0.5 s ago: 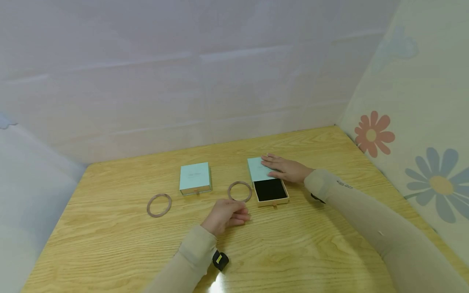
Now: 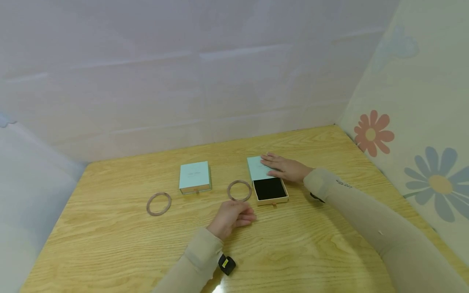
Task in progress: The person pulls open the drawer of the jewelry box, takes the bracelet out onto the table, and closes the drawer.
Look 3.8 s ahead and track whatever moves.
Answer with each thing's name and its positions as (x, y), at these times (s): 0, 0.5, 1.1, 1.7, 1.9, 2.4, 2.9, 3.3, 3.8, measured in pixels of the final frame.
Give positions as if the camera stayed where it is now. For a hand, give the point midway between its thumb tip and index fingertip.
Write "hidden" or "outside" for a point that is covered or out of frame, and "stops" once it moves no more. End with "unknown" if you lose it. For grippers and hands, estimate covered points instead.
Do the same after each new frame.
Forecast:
left hand: (255, 207) (264, 208) (273, 209) (278, 206) (280, 205) (282, 204) stops

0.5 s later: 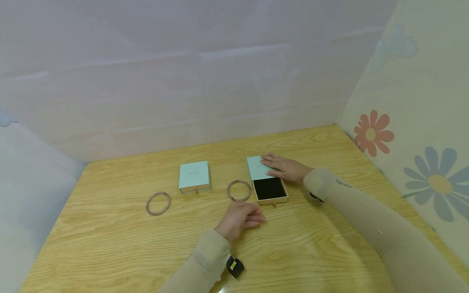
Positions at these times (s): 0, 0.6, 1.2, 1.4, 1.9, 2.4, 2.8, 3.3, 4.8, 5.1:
left hand: (264, 208) (273, 209) (278, 206) (280, 205) (281, 204) (282, 204) (283, 203) (283, 202) stops

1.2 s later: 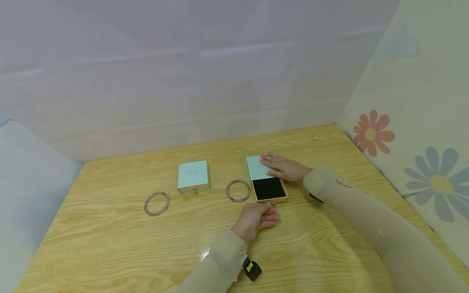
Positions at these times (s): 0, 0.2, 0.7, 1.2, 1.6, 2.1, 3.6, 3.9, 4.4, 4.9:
left hand: (278, 206) (280, 205) (281, 204) (283, 204) (283, 203) (283, 202) (283, 199) (282, 198) stops

